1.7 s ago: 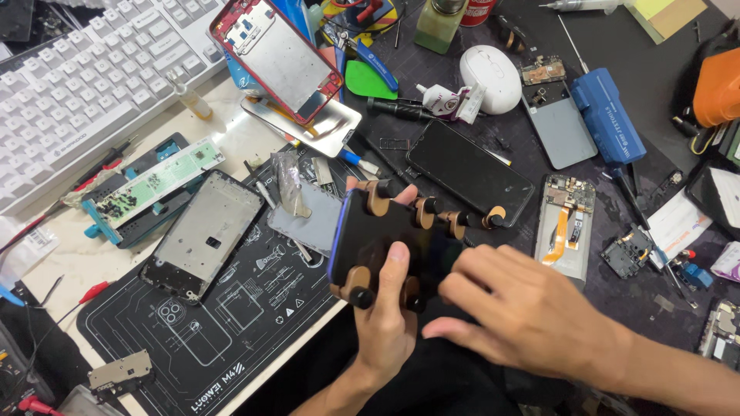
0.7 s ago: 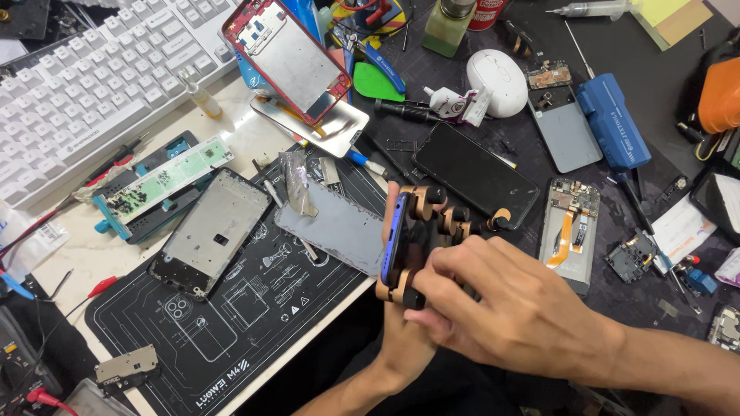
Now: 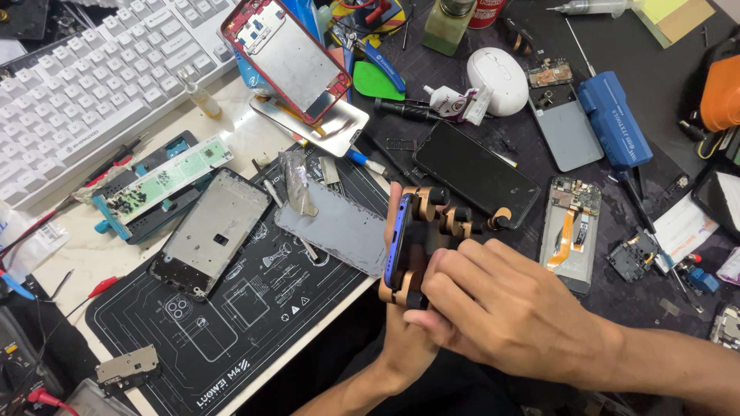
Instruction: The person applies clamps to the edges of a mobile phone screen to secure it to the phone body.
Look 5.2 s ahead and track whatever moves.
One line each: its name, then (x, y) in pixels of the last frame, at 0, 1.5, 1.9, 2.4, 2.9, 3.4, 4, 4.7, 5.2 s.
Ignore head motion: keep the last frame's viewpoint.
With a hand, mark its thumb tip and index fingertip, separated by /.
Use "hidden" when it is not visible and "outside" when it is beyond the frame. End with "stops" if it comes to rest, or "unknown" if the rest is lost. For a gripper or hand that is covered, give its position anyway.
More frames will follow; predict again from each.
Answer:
blue-edged phone with clamps attached: (419, 247) (440, 237) (452, 231) (459, 228) (453, 233) (457, 237) (459, 239) (378, 227) (363, 243)
tan clamp with black screw knob: (501, 220) hidden hidden hidden (518, 217) (518, 217) (504, 240) (481, 275) (435, 271)
left hand: (448, 272)/(450, 283) (410, 213)/(442, 202) (426, 205)/(466, 198) (430, 201)/(468, 193) (429, 205)/(471, 197) (429, 207)/(469, 201) (432, 206)/(467, 200) (346, 219)/(382, 182) (333, 244)/(367, 204)
right hand: (411, 323)/(435, 286) (501, 232)/(512, 221) (516, 227)/(525, 217) (533, 227)/(513, 207) (533, 242)/(511, 203) (524, 237)/(514, 205) (525, 249)/(504, 218) (496, 297)/(497, 260) (448, 297)/(447, 261)

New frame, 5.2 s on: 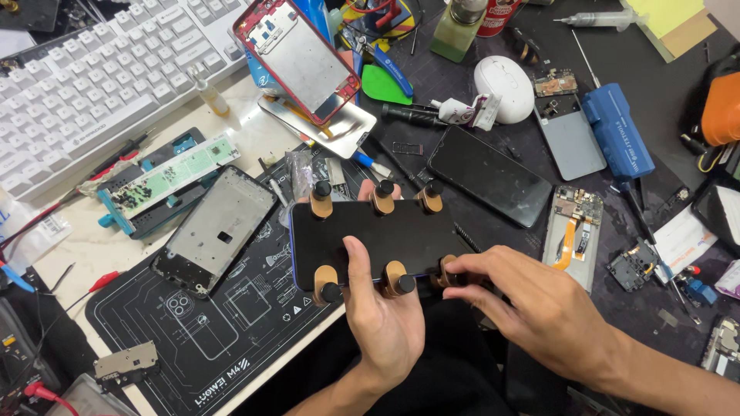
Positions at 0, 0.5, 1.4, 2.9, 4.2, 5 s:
blue-edged phone with clamps attached: (373, 243) (366, 252) (352, 244) (370, 260) (391, 251) (673, 83)
tan clamp with black screw knob: (446, 273) (448, 264) (436, 235) (449, 235) (465, 247) hidden
left hand: (344, 242)/(378, 204) (344, 261)/(363, 213) (356, 248)/(393, 221) (382, 272)/(409, 312) (403, 264)/(390, 236) (533, 250)/(542, 218)
right hand: (456, 299)/(457, 263) (458, 290)/(449, 254) (443, 264)/(443, 233) (452, 253)/(475, 247) (459, 284)/(482, 209) (651, 175)/(716, 66)

